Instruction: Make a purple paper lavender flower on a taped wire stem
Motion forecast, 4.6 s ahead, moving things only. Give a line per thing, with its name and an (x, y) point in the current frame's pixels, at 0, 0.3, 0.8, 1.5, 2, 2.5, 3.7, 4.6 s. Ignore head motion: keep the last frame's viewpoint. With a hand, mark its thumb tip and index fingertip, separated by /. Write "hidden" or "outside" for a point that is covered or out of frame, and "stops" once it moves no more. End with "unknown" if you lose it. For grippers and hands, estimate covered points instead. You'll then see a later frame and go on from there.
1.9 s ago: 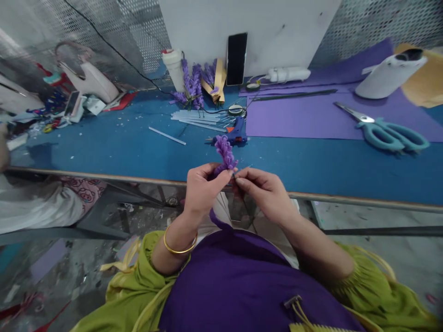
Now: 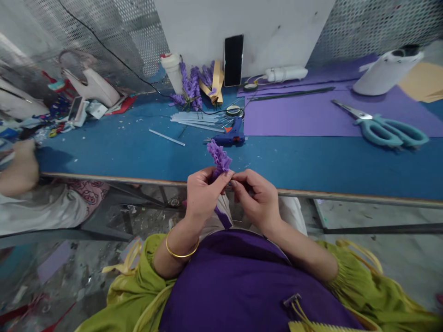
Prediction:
purple paper lavender flower with fringed strip on wire stem: (221, 160) (221, 161) (219, 160) (220, 159) (217, 158) (217, 160) (217, 163) (213, 171)
left hand: (233, 172)/(229, 181) (232, 172)/(230, 181) (230, 170)/(229, 178) (231, 170)/(230, 174) (227, 167)/(226, 173) (226, 166)/(224, 170) (228, 173)/(224, 176) (223, 179)/(214, 144)
right hand: (234, 182)/(230, 186) (235, 183)/(227, 182) (235, 185)/(225, 181) (235, 183)/(228, 179) (231, 181)/(234, 182) (232, 181)/(233, 184) (232, 180)/(234, 183) (241, 181)/(240, 185)

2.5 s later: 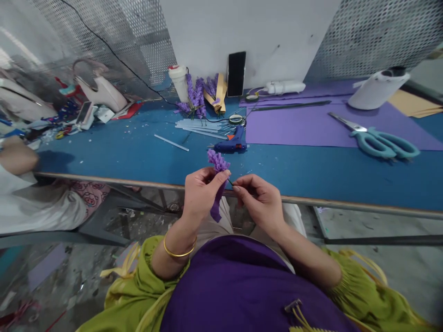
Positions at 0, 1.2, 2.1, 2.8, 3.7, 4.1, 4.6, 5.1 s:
purple paper lavender flower with fringed strip on wire stem: (220, 166) (220, 169) (217, 176) (209, 177) (186, 169) (190, 170) (188, 171) (192, 170)
left hand: (229, 172)/(227, 176) (231, 178)/(227, 181) (227, 184)/(219, 150) (216, 175)/(219, 174) (188, 164)/(187, 160) (192, 169)/(188, 162) (191, 172)/(189, 165) (193, 175)/(194, 168)
right hand: (234, 187)/(235, 189) (235, 185)/(237, 188) (244, 186)/(242, 190) (267, 184)/(261, 185) unknown

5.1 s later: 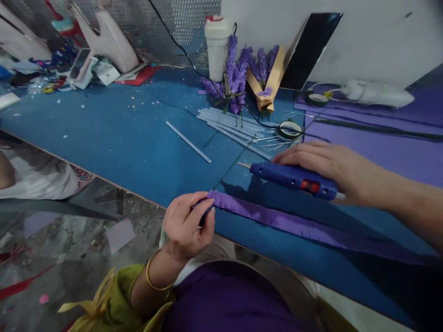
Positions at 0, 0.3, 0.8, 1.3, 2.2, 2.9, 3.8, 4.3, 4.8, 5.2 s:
purple paper lavender flower with fringed strip on wire stem: (210, 202) (209, 200) (209, 198) (209, 198) (210, 199) hidden (210, 199) (209, 199) (202, 204) (183, 205)
blue hot glue gun: (294, 179) (273, 202) (267, 194) (266, 193) (269, 195) (279, 196) (291, 201) (301, 197) (285, 187) (284, 182)
right hand: (297, 185)/(277, 173) (267, 218)/(260, 202) (256, 213)/(262, 200) (254, 212)/(264, 200) (258, 212)/(270, 202) (266, 215)/(277, 204) (277, 219)/(285, 212) (284, 211)/(283, 199) (305, 180)/(280, 175) (313, 178)/(282, 164)

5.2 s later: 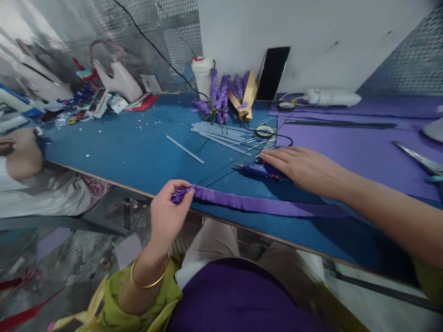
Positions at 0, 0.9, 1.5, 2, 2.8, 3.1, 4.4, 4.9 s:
purple paper lavender flower with fringed strip on wire stem: (183, 194) hidden hidden hidden (345, 269) (360, 264) (324, 215) (307, 219)

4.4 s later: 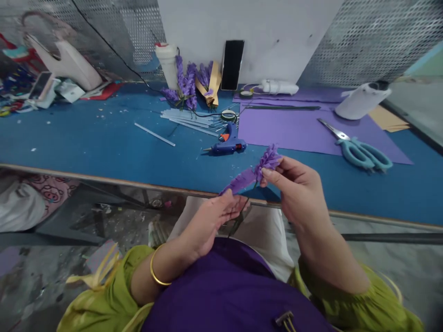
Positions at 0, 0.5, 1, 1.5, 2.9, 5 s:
purple paper lavender flower with fringed strip on wire stem: (267, 164) (251, 164) (248, 169) (246, 172) (234, 172) (237, 167)
left hand: (234, 193)/(246, 205) (237, 177)/(241, 185) (241, 190)/(241, 192) (242, 193)/(237, 202) (241, 192)/(240, 193) (240, 186)/(235, 195)
right hand: (261, 170)/(264, 175) (248, 172)/(251, 175) (245, 182)/(249, 183) (241, 185)/(250, 187) (238, 182)/(236, 179) (235, 177)/(238, 177)

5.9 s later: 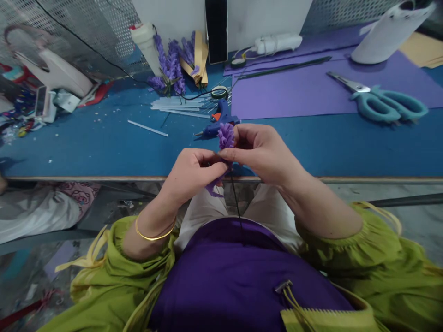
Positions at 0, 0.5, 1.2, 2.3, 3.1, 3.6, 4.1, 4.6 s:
left hand: (229, 166)/(228, 174) (229, 159)/(230, 165) (227, 159)/(224, 169) (230, 162)/(228, 173) (228, 159)/(227, 167) (237, 162)/(233, 176) (237, 159)/(231, 178) (231, 157)/(230, 176)
right hand: (219, 153)/(236, 152) (223, 144)/(234, 147) (216, 150)/(225, 150) (220, 146)/(236, 150) (219, 149)/(228, 148) (227, 146)/(237, 152) (229, 146)/(241, 151) (232, 144)/(243, 149)

